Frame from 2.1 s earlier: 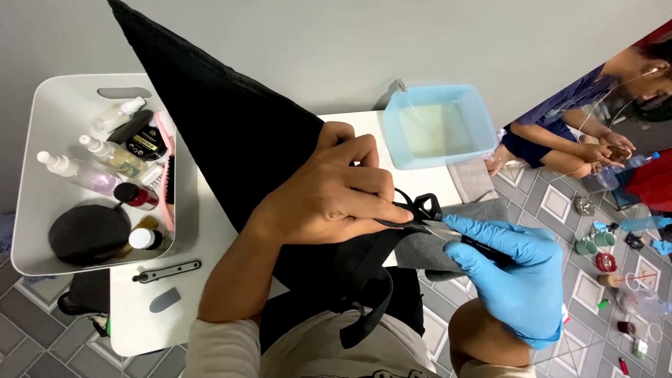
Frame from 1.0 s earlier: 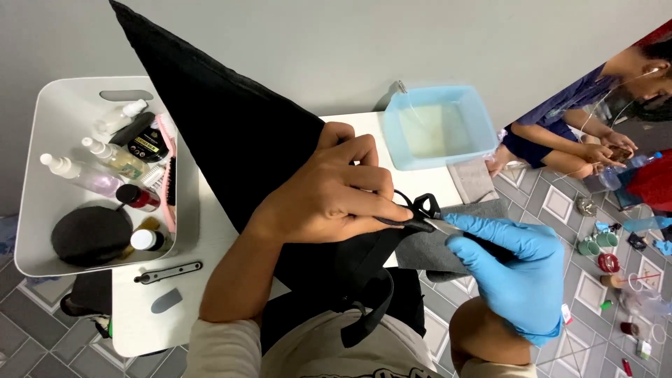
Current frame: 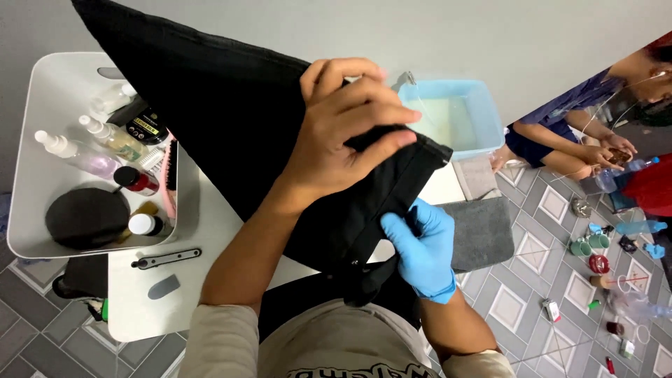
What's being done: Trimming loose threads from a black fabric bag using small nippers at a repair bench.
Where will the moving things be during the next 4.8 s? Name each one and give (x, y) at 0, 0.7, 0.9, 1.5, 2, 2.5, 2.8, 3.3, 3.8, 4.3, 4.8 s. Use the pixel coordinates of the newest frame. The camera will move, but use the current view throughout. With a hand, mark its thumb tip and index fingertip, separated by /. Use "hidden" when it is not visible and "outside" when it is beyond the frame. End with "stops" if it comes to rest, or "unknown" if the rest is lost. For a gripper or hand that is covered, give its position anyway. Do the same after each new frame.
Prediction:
black fabric tote bag: (268, 147) (349, 131) (333, 87) (312, 138) (337, 182) (341, 176) (349, 142) (397, 125) (428, 212) (380, 171) (368, 96)
small black thread nippers: (470, 175) (503, 79) (484, 62) (472, 71) (464, 146) (467, 119) (469, 100) (578, 32) (670, 137) (526, 207) (515, 170)
left hand: (414, 130)/(414, 121) (370, 153)/(387, 93) (392, 243)/(387, 120) (355, 160)/(342, 75) (362, 152)/(364, 75) (359, 141)/(357, 63) (324, 186)/(309, 85) (203, 206)/(195, 192) (174, 141)/(186, 130) outside (436, 216)/(446, 139)
right hand: (386, 216)/(383, 197) (461, 77)/(439, 41) (442, 59)/(405, 47) (425, 81)/(405, 90) (426, 140)/(410, 142) (403, 191)/(392, 192) (431, 100)/(419, 106) (526, 36)/(522, 74) (574, 144)/(627, 135) (478, 206)/(491, 215) (459, 144)/(457, 172)

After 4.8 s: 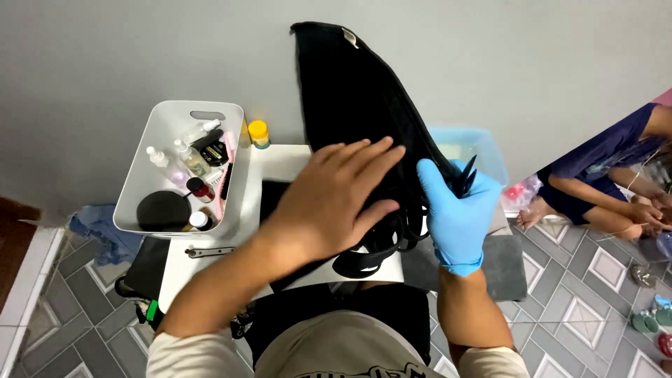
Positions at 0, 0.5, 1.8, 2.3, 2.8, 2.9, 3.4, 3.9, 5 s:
black fabric tote bag: (357, 126) (336, 124) (350, 97) (343, 88) (341, 86) (342, 87) (344, 87) (348, 88) (349, 90)
small black thread nippers: (463, 181) (430, 189) (404, 138) (403, 132) (396, 150) (393, 148) (386, 147) (378, 140) (395, 144)
left hand: (396, 205)/(401, 151) (362, 174)/(391, 128) (356, 133)/(356, 109) (349, 130)/(349, 117) (344, 126)/(347, 124) (344, 126)/(349, 125) (345, 124)/(348, 123) stops
right hand: (422, 161)/(422, 182) (382, 187)/(390, 187) (386, 150)/(377, 140) (398, 143)/(409, 122) (380, 166)/(404, 139) (376, 159)/(396, 139) (370, 153)/(389, 138) (369, 148)/(385, 136) (380, 149)/(401, 132)

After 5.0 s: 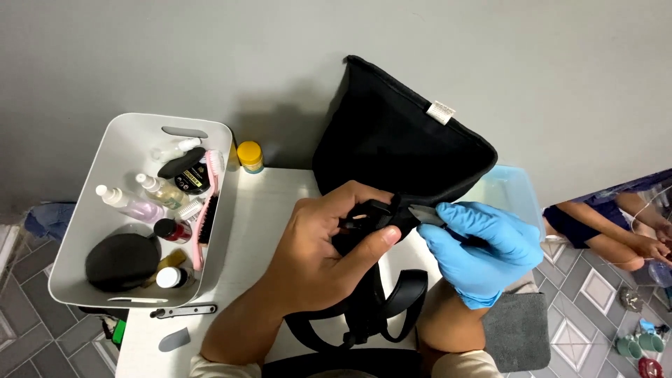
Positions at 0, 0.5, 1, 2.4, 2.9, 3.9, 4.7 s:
black fabric tote bag: (397, 170) (396, 170) (396, 172) (393, 161) (393, 162) (395, 168) (392, 193)
small black thread nippers: (439, 220) (429, 221) (424, 217) hidden hidden (480, 205) (512, 153)
left hand: (393, 230)/(396, 213) (393, 230)/(390, 218) (390, 226)/(387, 219) (381, 213)/(388, 193) (380, 211)/(386, 185) (399, 240)/(413, 205) (384, 297)/(366, 190)
right hand: (417, 224)/(449, 205) (408, 228)/(438, 209) (407, 220)/(432, 208) (463, 195)/(478, 159) (411, 204)/(453, 167) (441, 199)/(451, 189) (458, 145)/(473, 159)

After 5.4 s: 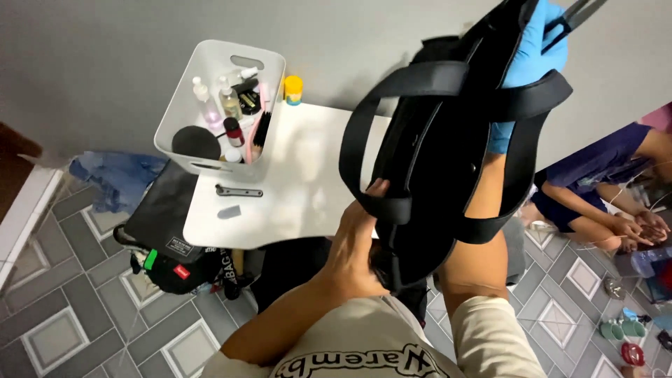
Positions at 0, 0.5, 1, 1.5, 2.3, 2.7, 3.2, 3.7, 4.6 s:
black fabric tote bag: (446, 152) (407, 174) (389, 192) (365, 194) (362, 180) (359, 172) (359, 173) (360, 179) (358, 168)
small black thread nippers: (569, 19) (595, 112) (505, 147) (409, 167) (400, 175) stops
left hand: (423, 260)/(381, 197) (302, 159)/(311, 141) (333, 110)/(341, 106) (324, 104)/(329, 112) (321, 104)/(329, 106) (325, 106)/(344, 102) (336, 116)/(352, 109) (336, 122)/(349, 113) (342, 113)/(350, 101)
right hand: (530, 9)/outside (549, 103)/(558, 129) (486, 141)/(483, 147) (400, 169)/(398, 156) (397, 178)/(395, 172) stops

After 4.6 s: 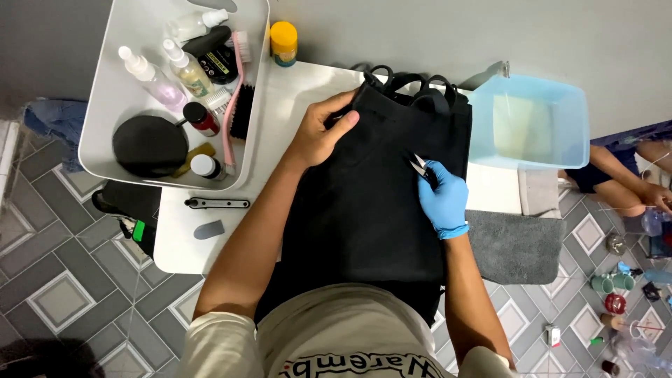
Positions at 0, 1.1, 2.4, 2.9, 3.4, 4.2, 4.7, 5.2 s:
left hand: (357, 109)/(370, 88) (318, 93)/(320, 72) (334, 99)/(314, 62) outside outside (317, 222)/(292, 188) (302, 193)/(305, 175) (314, 196)/(334, 170)

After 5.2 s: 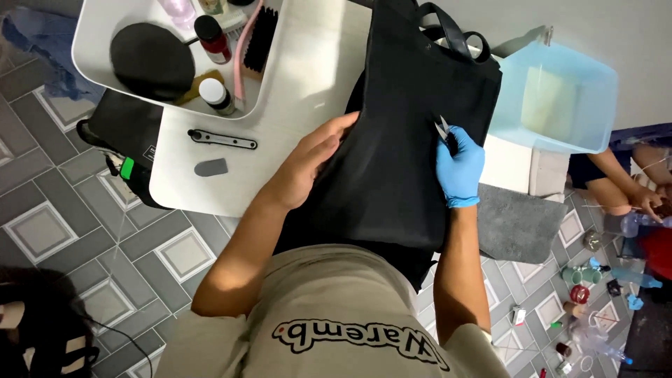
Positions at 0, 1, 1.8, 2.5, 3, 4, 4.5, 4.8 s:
black fabric tote bag: (399, 136) (421, 145) (440, 139) (440, 136) (403, 134) (409, 122) (407, 112) (408, 111)
small black thread nippers: (446, 135) (451, 135) hidden hidden (465, 135) (537, 174) (536, 171) (534, 169)
left hand: (334, 136)/(356, 113) (398, 112)/(416, 55) (462, 86)/(488, 35) (477, 98)/(488, 41) (329, 153)/(328, 105) (438, 172)/(452, 150) (409, 136)/(430, 116) (409, 138)/(428, 115)
right hand: (440, 138)/(437, 133) (444, 137)/(439, 129) (448, 135)/(446, 139) (455, 134)/(449, 128) (458, 132)/(456, 119) (524, 170)/(517, 160) stops

